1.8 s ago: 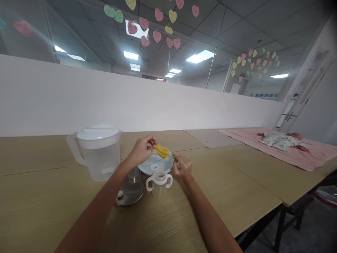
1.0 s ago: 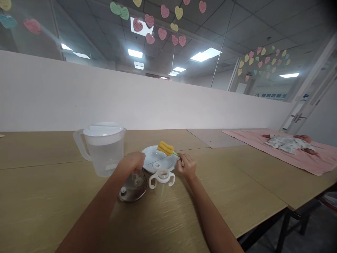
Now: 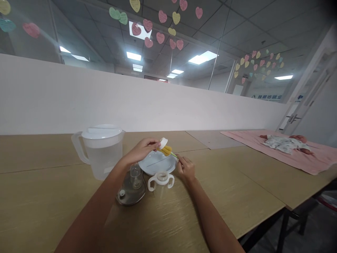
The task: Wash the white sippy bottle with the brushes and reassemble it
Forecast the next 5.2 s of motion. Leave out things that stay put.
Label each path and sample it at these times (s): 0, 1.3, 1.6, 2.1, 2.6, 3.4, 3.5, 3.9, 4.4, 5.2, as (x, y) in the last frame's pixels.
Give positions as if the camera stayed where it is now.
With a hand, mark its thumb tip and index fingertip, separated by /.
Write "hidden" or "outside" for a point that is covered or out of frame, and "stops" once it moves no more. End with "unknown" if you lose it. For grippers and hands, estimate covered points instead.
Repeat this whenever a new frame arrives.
yellow sponge brush with green handle: (172, 153) (172, 152) (181, 147) (178, 148) (178, 148) (177, 144) (171, 148) (167, 157) (184, 149) (180, 176)
clear sippy bottle with white handles: (161, 184) (161, 184) (161, 184) (161, 184) (163, 186) (151, 150) (149, 149) (146, 150) (141, 146) (165, 188)
white screw collar ring: (163, 143) (156, 146) (145, 158) (136, 183) stops
left hand: (161, 144)/(162, 148) (158, 149)/(161, 137) (146, 163)/(148, 159) (140, 185)/(137, 181) (168, 193)/(167, 179) (159, 155)/(160, 141) (156, 154)/(157, 141) (152, 155)/(159, 149) (147, 150)/(155, 147) (170, 190)/(176, 161)
right hand: (181, 161)/(175, 155) (181, 161)/(176, 156) (187, 158)/(184, 153) (186, 159)/(183, 155) (185, 159)/(182, 155) (186, 150)/(182, 160) (182, 151)/(182, 162) (178, 157)/(181, 167) (197, 154)/(194, 160) (177, 168)/(179, 173)

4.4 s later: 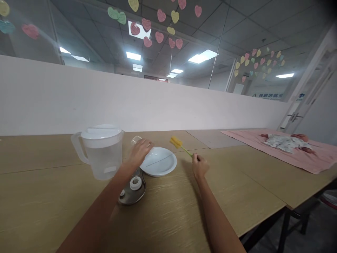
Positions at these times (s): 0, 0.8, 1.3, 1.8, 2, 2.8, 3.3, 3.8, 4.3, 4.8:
yellow sponge brush with green handle: (184, 148) (179, 176) (176, 172) stops
clear sippy bottle with white handles: (141, 145) (164, 187) stops
weighted straw with round top disc: (123, 193) (123, 193) (128, 175) (133, 158) (135, 151) (157, 138) (158, 139) (157, 139) (157, 142) (158, 132)
thin wire straw brush: (160, 160) (160, 160) (158, 160) (157, 149) (155, 146) (179, 102) (159, 108) (147, 114) (152, 121) (156, 122)
left hand: (147, 150)/(155, 146) (169, 189)/(176, 160) unknown
right hand: (197, 154)/(193, 160) (177, 167)/(179, 173) (176, 154)/(173, 154) (168, 148)/(166, 147) (155, 143)/(154, 146) (183, 119)/(175, 129) (185, 118)/(178, 128) (178, 121)/(173, 129) (178, 119)/(172, 123) (170, 125)/(162, 129)

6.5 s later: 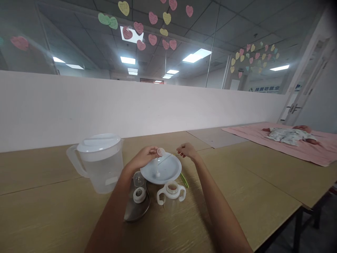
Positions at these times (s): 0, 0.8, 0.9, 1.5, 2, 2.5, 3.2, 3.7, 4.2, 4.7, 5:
white screw collar ring: (140, 195) (140, 195) (140, 195) (140, 195) (140, 195) (139, 190) (162, 147) (165, 147) (171, 146) (176, 143) (182, 143)
clear silicone nipple: hidden hidden hidden hidden hidden hidden (161, 145) (164, 145) (169, 144) (173, 141) (179, 140)
weighted straw with round top disc: (158, 155) (171, 169) (171, 170) (172, 195) stops
left hand: (161, 155)/(162, 155) (176, 167)/(179, 167) (176, 167)/(179, 166) (152, 174)/(155, 174) unknown
right hand: (178, 150)/(178, 153) (173, 165)/(172, 161) (173, 165)/(171, 160) (172, 170)/(166, 157) (168, 183)/(158, 163) (167, 176)/(161, 158) (153, 149)/(151, 129) (160, 146)/(158, 142) (163, 147)/(163, 146) (168, 144)/(171, 144) (174, 141)/(180, 148)

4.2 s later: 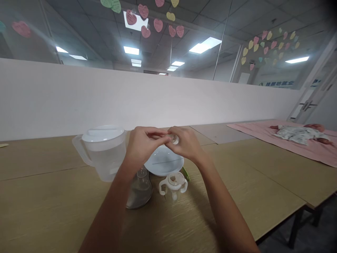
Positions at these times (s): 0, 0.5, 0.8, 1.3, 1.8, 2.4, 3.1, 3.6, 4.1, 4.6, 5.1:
clear sippy bottle with white handles: (173, 187) (173, 187) (173, 187) (173, 185) (171, 180) (170, 185) (169, 185) (167, 186) stops
white screw collar ring: (174, 139) (179, 136) (186, 136) (189, 138) (173, 168) (169, 179) stops
clear silicone nipple: (172, 137) (176, 134) (183, 133) (188, 135) (174, 161) hidden hidden hidden (167, 173) stops
clear dome bottle cap: (142, 173) (142, 173) (142, 173) (142, 173) (142, 173) (142, 173) (142, 173) (142, 173) (142, 162) (141, 152) (167, 170)
weighted straw with round top disc: (174, 186) (174, 186) (174, 186) (174, 187) (171, 186) (170, 188) (170, 191) (167, 191) stops
left hand: (171, 138)/(169, 134) (157, 143)/(158, 144) (169, 154)/(174, 154) (176, 181)/(179, 174) (172, 178)/(170, 169) (176, 188)/(169, 167) (175, 189)/(168, 170) unknown
right hand: (166, 139)/(166, 139) (171, 136)/(174, 138) (178, 134)/(184, 141) (178, 138)/(185, 147) (175, 165)/(171, 164) (174, 171)/(168, 174) unknown

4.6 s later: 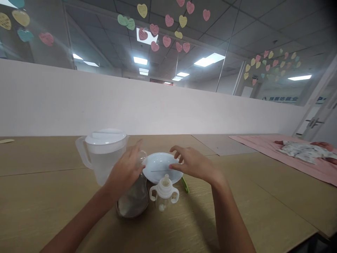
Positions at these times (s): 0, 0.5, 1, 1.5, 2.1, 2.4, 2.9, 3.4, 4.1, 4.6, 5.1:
clear dome bottle cap: (142, 158) (166, 179) (166, 179) (166, 179) (166, 180) (165, 181) (166, 177) (166, 171) (163, 169) stops
left hand: (143, 165)/(142, 145) (164, 188)/(166, 162) (164, 190)/(167, 168) (166, 193)/(168, 172) (163, 198)/(164, 168) (161, 200)/(160, 164) (167, 208)/(165, 189) (166, 210)/(164, 189) (165, 211)/(164, 191) (165, 211)/(165, 188) (162, 211)/(164, 188)
right hand: (171, 168)/(170, 156) (172, 186)/(168, 173) (174, 188)/(168, 174) (173, 189)/(167, 175) (173, 190)/(167, 172) (170, 181)/(170, 164) (164, 189)/(163, 179) (169, 177)/(168, 167) (163, 193)/(165, 187) (172, 193)/(161, 187) (171, 179)/(163, 184)

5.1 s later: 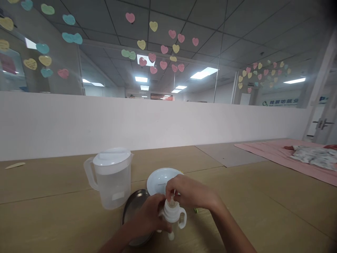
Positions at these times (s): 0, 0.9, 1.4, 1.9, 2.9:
white screw collar ring: (172, 209) (188, 152) (177, 165) (169, 167) hidden
clear silicone nipple: (172, 201) (194, 150) (181, 162) (174, 164) hidden
weighted straw with round top disc: (171, 228) (170, 167) (167, 185) (173, 191) (173, 191)
left hand: (172, 236)/(171, 208) (172, 168)/(174, 168) (175, 181)/(173, 167) (175, 172)/(174, 158) (164, 190)/(163, 182)
right hand: (178, 198)/(170, 204) (196, 148)/(193, 146) (180, 157)/(178, 156) (171, 164)/(168, 159) (179, 191)/(179, 186)

